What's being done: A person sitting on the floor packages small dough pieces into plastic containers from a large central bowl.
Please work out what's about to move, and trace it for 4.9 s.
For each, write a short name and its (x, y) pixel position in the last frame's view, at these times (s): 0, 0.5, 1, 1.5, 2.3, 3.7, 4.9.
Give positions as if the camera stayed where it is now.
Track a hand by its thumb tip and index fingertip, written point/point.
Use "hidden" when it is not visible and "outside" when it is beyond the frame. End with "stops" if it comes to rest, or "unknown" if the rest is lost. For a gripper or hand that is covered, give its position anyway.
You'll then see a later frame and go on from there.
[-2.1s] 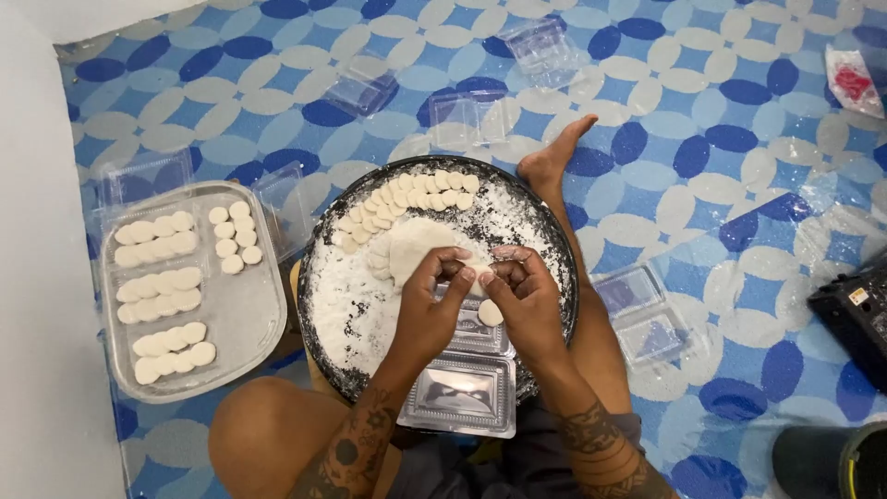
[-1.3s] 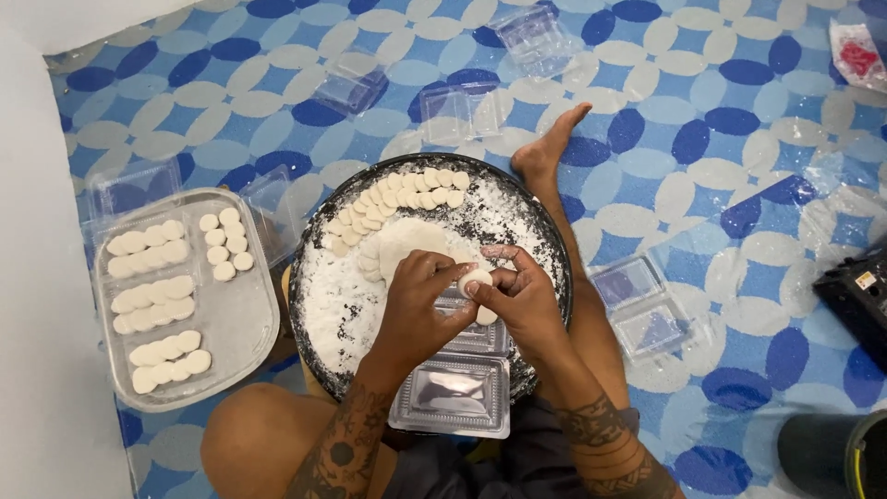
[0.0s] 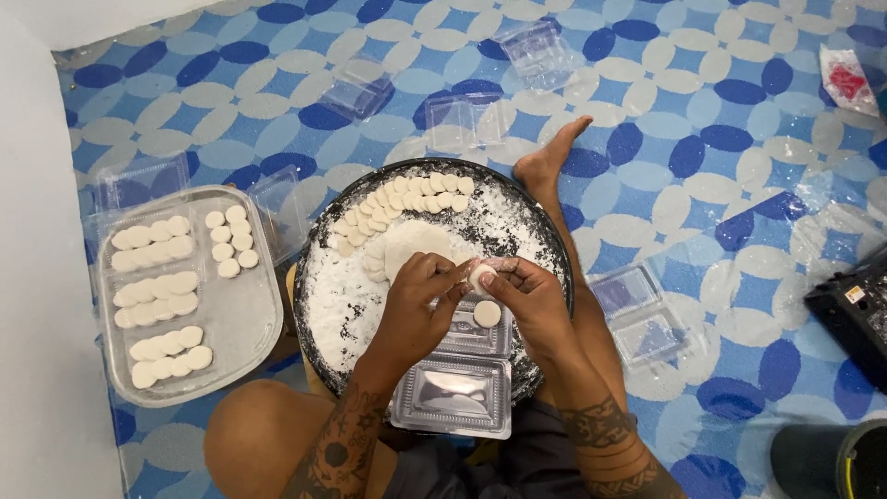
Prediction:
left hand: (468, 287)/(476, 268) (472, 292)/(476, 264) (490, 298)/(480, 250) (467, 275)/(455, 247) (466, 277)/(462, 282) (491, 294)/(486, 259) (479, 295)/(482, 268)
right hand: (483, 275)/(482, 266) (479, 280)/(486, 263) (485, 278)/(493, 258) (479, 276)/(477, 264) (466, 288)/(462, 268) (499, 266)/(486, 267) (485, 281)/(489, 253)

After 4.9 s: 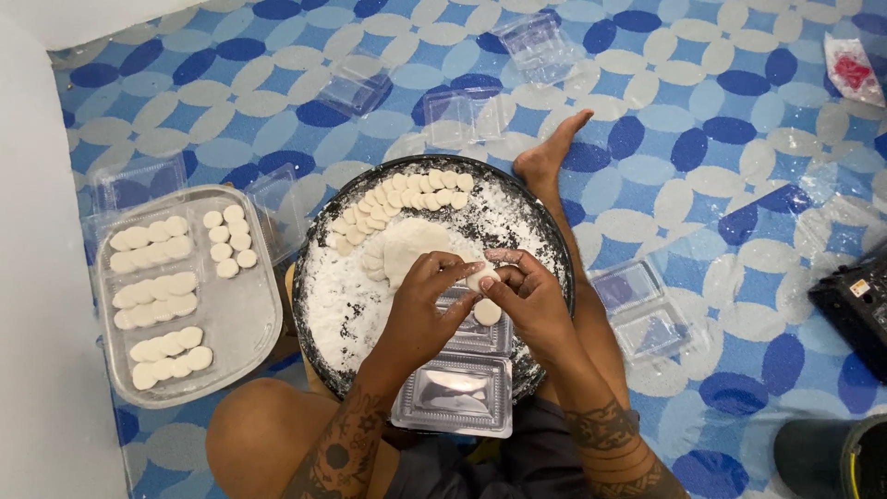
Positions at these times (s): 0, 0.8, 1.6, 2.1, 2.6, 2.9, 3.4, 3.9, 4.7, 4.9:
left hand: (478, 295)/(480, 268) (486, 302)/(480, 263) (473, 294)/(475, 263) (482, 290)/(483, 262) (477, 291)/(476, 260) (477, 273)/(474, 260) (461, 271)/(459, 263) (475, 288)/(466, 265) (480, 275)/(473, 268) (479, 273)/(473, 263)
right hand: (484, 281)/(488, 252) (485, 279)/(495, 251) (475, 277)/(472, 274) (480, 274)/(476, 275) (483, 274)/(476, 270) (476, 276)/(471, 268) (463, 283)/(468, 260) (476, 273)/(481, 253) (483, 279)/(481, 259) (481, 279)/(484, 259)

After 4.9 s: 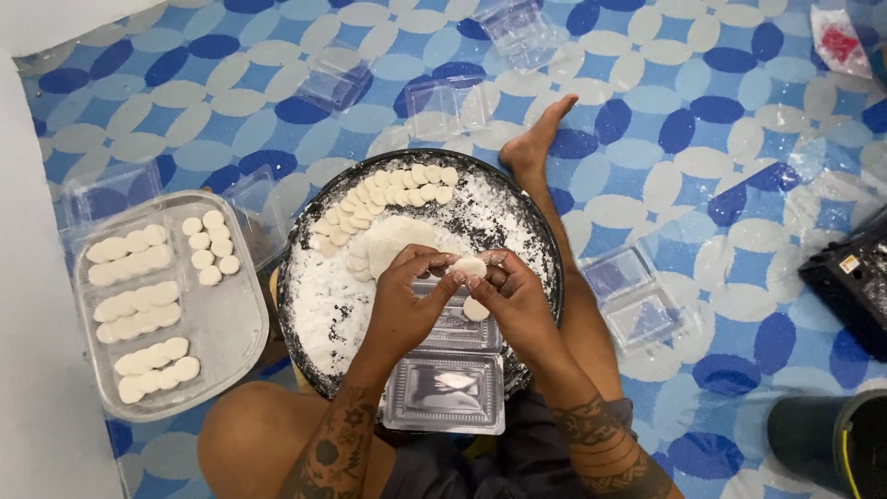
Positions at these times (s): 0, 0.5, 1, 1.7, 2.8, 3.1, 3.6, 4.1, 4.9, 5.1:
small white dough disc: (468, 269) (458, 271) (454, 274) (453, 286) (453, 279) (448, 281) (448, 282) (451, 278) (466, 266) (465, 266)
left hand: (463, 273)/(456, 263) (446, 281)/(443, 271) (449, 298)/(447, 267) (456, 295)/(451, 271) (463, 295)/(447, 261) (463, 310)/(445, 258) (451, 303)/(445, 267) (457, 293)/(448, 267) (459, 273)/(456, 251) (460, 278)/(455, 251)
right hand: (466, 279)/(468, 258) (461, 274)/(458, 264) (458, 283)/(468, 251) (459, 288)/(466, 251) (469, 277)/(470, 251) (465, 277)/(465, 249) (464, 277)/(465, 250) (462, 284)/(469, 251) (471, 266)/(475, 252) (473, 261)/(474, 249)

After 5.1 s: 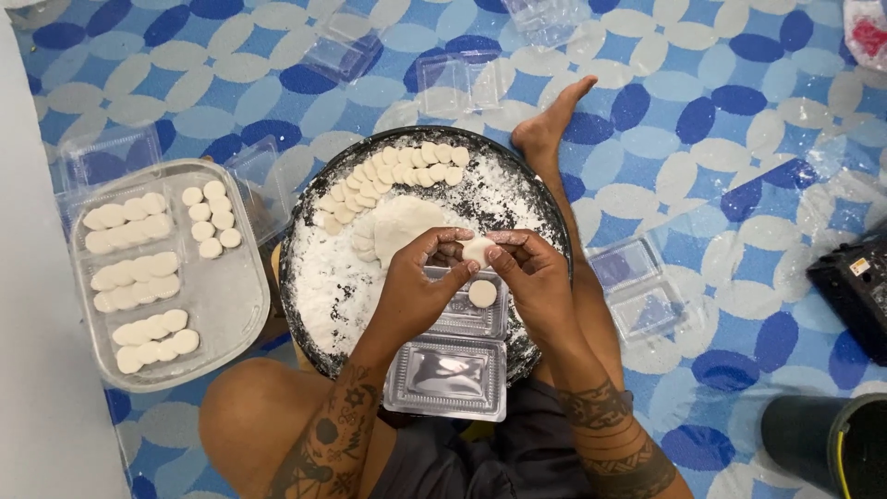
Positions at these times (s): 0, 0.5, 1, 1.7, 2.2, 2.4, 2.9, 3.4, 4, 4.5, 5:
small white dough disc: (478, 252) (472, 258) (454, 267) (461, 261) (463, 259) (469, 260) (464, 261) (463, 259) (438, 261) (472, 265) (476, 259)
left hand: (473, 265)/(469, 236) (481, 282)/(469, 236) (458, 283)/(444, 243) (459, 270)/(452, 241) (462, 264)/(452, 235) (469, 265)/(459, 235) (468, 257)/(456, 229) (464, 262)/(455, 231) (438, 265)/(425, 234) (468, 284)/(457, 248) (470, 266)/(461, 235)
right hand: (487, 248)/(488, 235) (474, 253)/(483, 238) (467, 268)/(466, 251) (473, 265)/(474, 248) (478, 263)/(472, 242) (481, 262)/(474, 236) (482, 265)/(481, 251) (487, 253)/(482, 243) (455, 287)/(454, 244) (487, 265)/(494, 227) (483, 267)/(481, 242)

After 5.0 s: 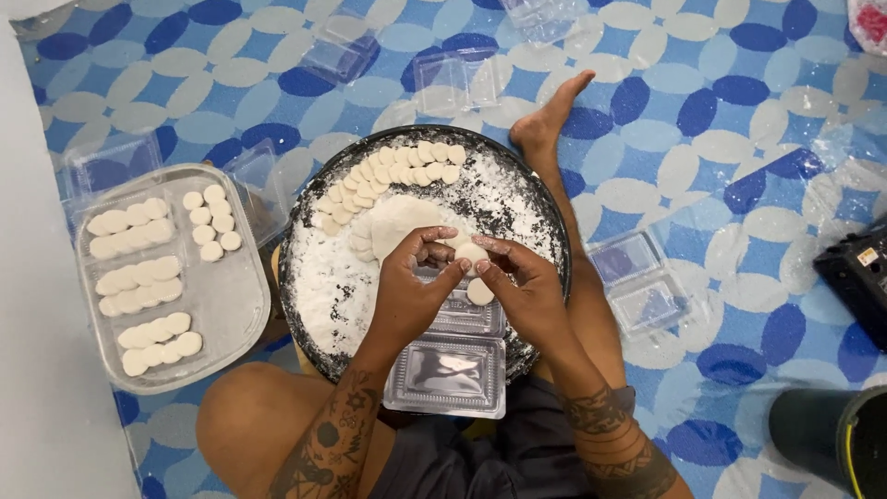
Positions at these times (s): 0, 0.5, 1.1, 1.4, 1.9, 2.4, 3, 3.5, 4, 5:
left hand: (465, 265)/(455, 234) (465, 264)/(455, 237) (462, 280)/(453, 250) (456, 283)/(443, 244) (456, 267)/(450, 237) (478, 268)/(468, 231) (467, 259)/(463, 250) (449, 251)/(452, 255) (454, 256)/(453, 264) (480, 262)/(478, 265)
right hand: (478, 265)/(476, 241) (483, 261)/(485, 248) (484, 257)/(492, 236) (477, 265)/(482, 238) (486, 268)/(486, 241) (496, 254)/(497, 234) (482, 257)/(491, 223) (469, 266)/(476, 234) (454, 279)/(461, 246) (492, 255)/(484, 255)

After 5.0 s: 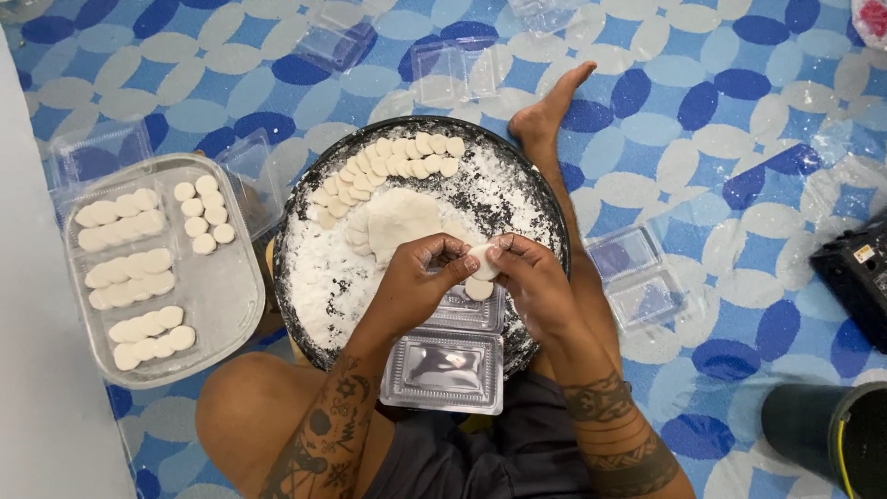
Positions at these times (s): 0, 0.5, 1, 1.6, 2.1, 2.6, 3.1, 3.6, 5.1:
small white dough disc: (482, 261) (476, 254) (458, 263) (457, 263) (463, 267) (484, 253) (478, 260) (463, 265) (471, 250)
left hand: (480, 260)/(478, 262) (471, 249)/(472, 248) (452, 251)/(455, 259) (456, 280)/(451, 252) (462, 269)/(460, 273) (473, 251)/(474, 265) (467, 251)/(467, 266) (451, 250)/(461, 267) (479, 258)/(470, 233)
right hand: (492, 251)/(483, 252) (483, 257)/(482, 237) (463, 274)/(467, 247) (473, 268)/(470, 250) (477, 262)/(471, 265) (496, 252)/(487, 252) (473, 270)/(473, 257) (477, 252)/(473, 258) (490, 248)/(491, 236)

